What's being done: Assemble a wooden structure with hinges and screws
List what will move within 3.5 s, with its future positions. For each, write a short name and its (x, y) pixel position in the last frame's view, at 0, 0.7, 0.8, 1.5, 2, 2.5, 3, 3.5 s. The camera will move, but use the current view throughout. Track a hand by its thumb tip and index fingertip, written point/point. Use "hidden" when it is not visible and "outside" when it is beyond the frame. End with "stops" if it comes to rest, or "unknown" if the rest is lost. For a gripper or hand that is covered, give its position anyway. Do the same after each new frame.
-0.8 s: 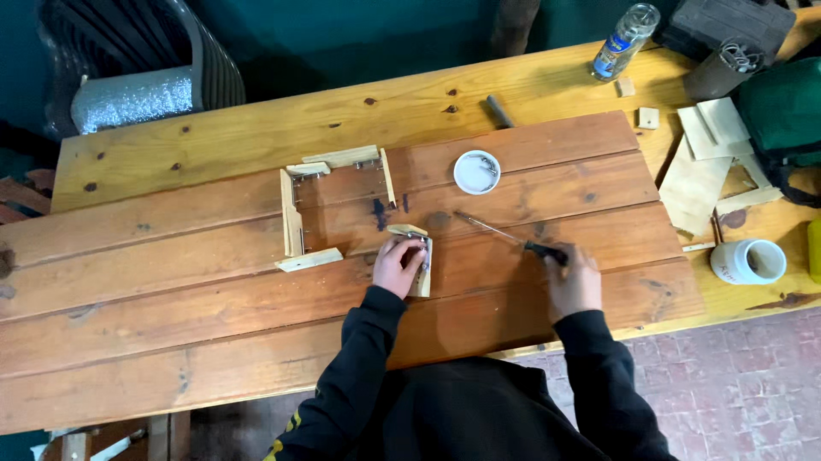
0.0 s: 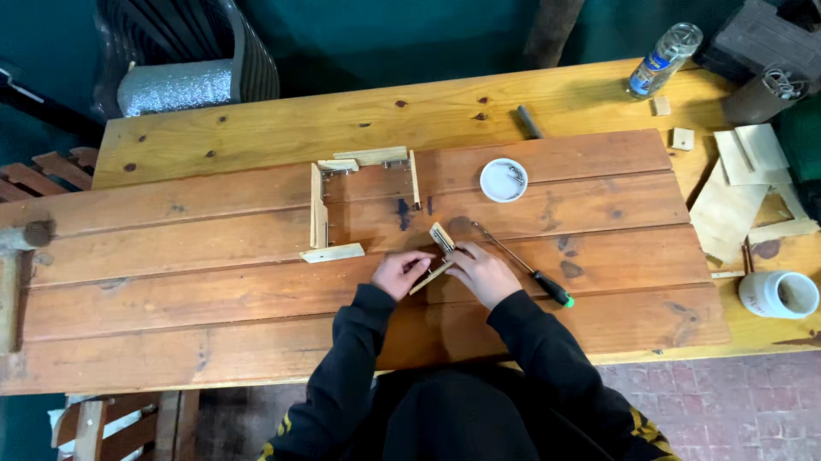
hinged wooden corner piece: (441, 257) (411, 238) (409, 238) stops
left hand: (429, 261)/(435, 255) (358, 260)/(353, 243) (356, 256)/(354, 243) (366, 260)/(360, 239) (365, 255)/(356, 249) (365, 256)/(358, 245) (359, 293)/(347, 276) (354, 204)/(336, 161)
right hand: (448, 269)/(449, 258) (413, 248)/(420, 240) (410, 247)/(417, 240) (404, 249)/(411, 243) (403, 248)/(409, 241) (410, 254)/(419, 231) (503, 273)/(533, 251) (544, 297)/(560, 287)

